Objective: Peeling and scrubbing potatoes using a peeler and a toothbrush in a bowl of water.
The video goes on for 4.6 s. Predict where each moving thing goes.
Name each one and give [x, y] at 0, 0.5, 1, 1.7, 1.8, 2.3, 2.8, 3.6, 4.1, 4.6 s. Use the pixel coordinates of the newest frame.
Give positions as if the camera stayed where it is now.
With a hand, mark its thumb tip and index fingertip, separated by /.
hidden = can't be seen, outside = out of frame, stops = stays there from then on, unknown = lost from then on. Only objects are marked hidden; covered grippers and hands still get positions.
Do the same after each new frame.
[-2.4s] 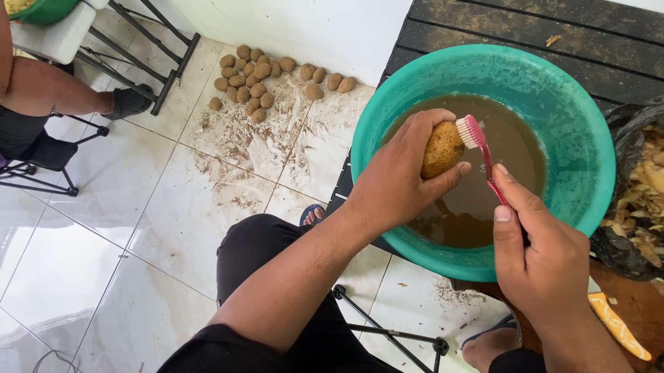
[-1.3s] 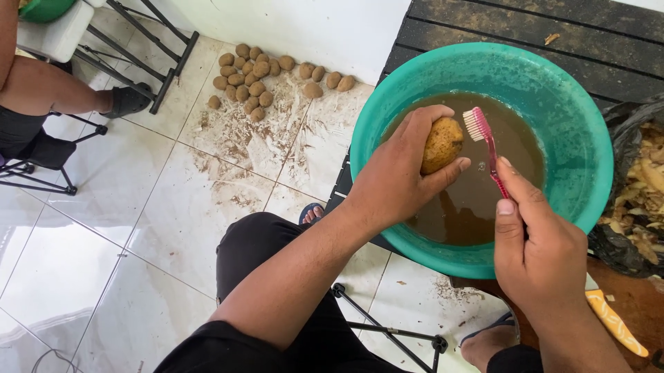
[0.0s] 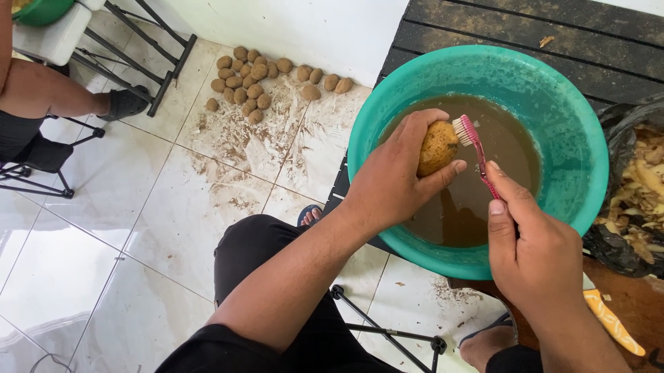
yellow-brown potato: [437, 148] [437, 146] [438, 147] [438, 148] [438, 148] [436, 147] [433, 142] stops
pink toothbrush: [485, 174] [484, 176] [484, 174] [485, 175] [485, 174] [487, 177] [468, 185] [470, 171] [461, 175] [458, 177]
left hand: [461, 165]/[446, 119] [468, 162]/[448, 119] [468, 163]/[448, 120] [469, 162]/[448, 119] [469, 163]/[449, 120] [466, 161]/[446, 116] [462, 156]/[439, 106] [427, 103]/[446, 139] [412, 106]/[447, 129] [424, 104]/[443, 143]
right hand: [498, 206]/[493, 166] [499, 211]/[497, 170] [497, 208]/[494, 168] [498, 209]/[495, 168] [498, 208]/[495, 167] [501, 210]/[496, 171] [491, 203]/[483, 194] [489, 203]/[479, 162] [486, 203]/[472, 166] [482, 205]/[471, 168]

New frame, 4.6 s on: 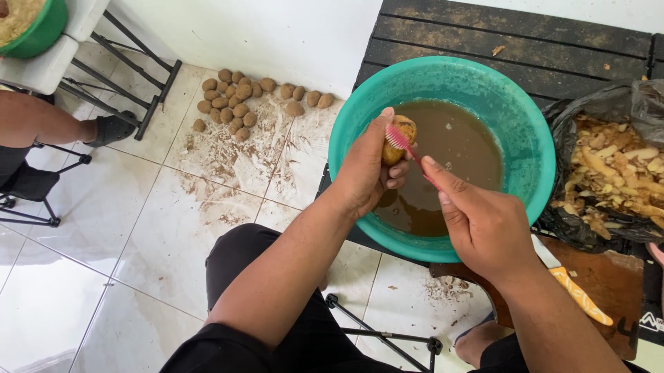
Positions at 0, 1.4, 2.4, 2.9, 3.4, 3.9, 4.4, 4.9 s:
pink toothbrush: [424, 170] [435, 162] [434, 162] [427, 168] [422, 195] [453, 159] [416, 171] [440, 160]
left hand: [389, 108]/[409, 141] [379, 104]/[415, 141] [379, 104]/[418, 146] [377, 104]/[418, 138] [375, 105]/[412, 121] [384, 105]/[410, 122] [369, 107]/[405, 133] [382, 108]/[413, 138]
right hand: [447, 193]/[434, 161] [451, 188]/[439, 155] [452, 188]/[440, 155] [448, 192]/[436, 158] [438, 212]/[424, 191] [462, 182]/[452, 153] [438, 198]/[426, 165] [450, 189]/[439, 157]

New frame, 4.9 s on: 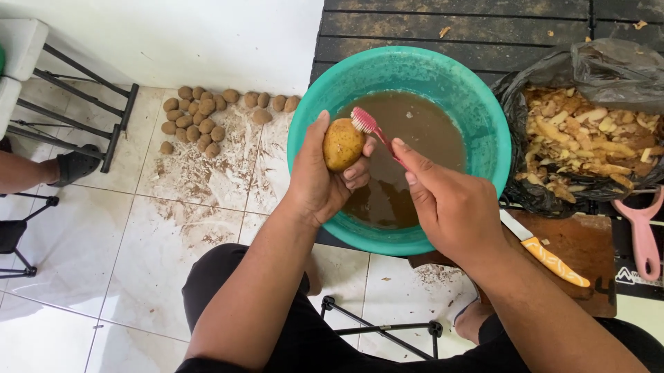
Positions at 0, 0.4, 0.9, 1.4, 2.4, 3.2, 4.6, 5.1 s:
yellow-brown potato: [342, 144] [349, 147] [345, 140] [345, 142] [352, 137] [331, 131] [355, 140] [356, 141]
pink toothbrush: [393, 153] [396, 156] [385, 156] [380, 160] [383, 159] [399, 166] [395, 157] [395, 158]
left hand: [328, 109]/[364, 135] [338, 125]/[378, 129] [331, 113]/[367, 127] [327, 115]/[364, 120] [334, 108]/[368, 106] [303, 105]/[345, 100] [348, 116]/[371, 114] [347, 116]/[370, 115]
right hand: [408, 181]/[392, 150] [408, 181]/[394, 151] [409, 180]/[393, 151] [406, 184]/[389, 155] [410, 177]/[395, 147] [412, 182]/[403, 178] [417, 182]/[400, 150] [415, 184]/[401, 150]

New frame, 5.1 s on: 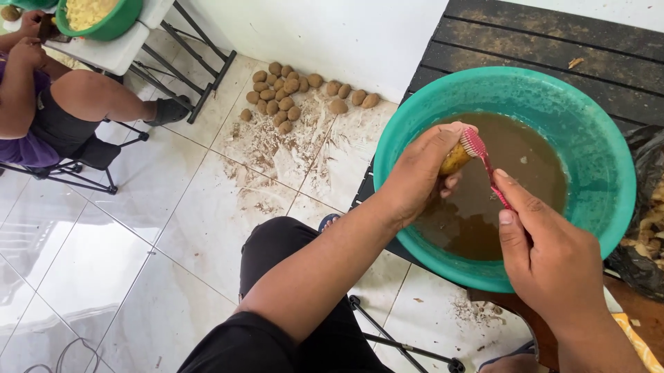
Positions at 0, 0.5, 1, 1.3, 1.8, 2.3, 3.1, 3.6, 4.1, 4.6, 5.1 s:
yellow-brown potato: [454, 154] [455, 155] [456, 152] [456, 153] [455, 155] [455, 155] [451, 147] [460, 142] [456, 145] [458, 145] [452, 145]
pink toothbrush: [493, 182] [492, 184] [493, 180] [492, 181] [491, 183] [490, 184] [489, 199] [536, 174] [499, 177] [506, 174] [507, 173]
left hand: [455, 127]/[477, 132] [456, 126]/[474, 135] [455, 126]/[473, 133] [455, 127]/[471, 134] [454, 126]/[471, 137] [454, 131]/[468, 138] [440, 128]/[467, 120] [477, 150]/[471, 113] [478, 163]/[472, 117] [483, 162]/[472, 120] [458, 136]/[474, 131]
right hand: [508, 215]/[502, 175] [504, 216]/[500, 175] [501, 217]/[499, 174] [502, 217]/[499, 174] [502, 216]/[499, 173] [504, 213]/[491, 177] [503, 218]/[497, 210] [546, 200]/[538, 171] [510, 207]/[503, 173] [516, 205]/[513, 171] [518, 201]/[519, 167]

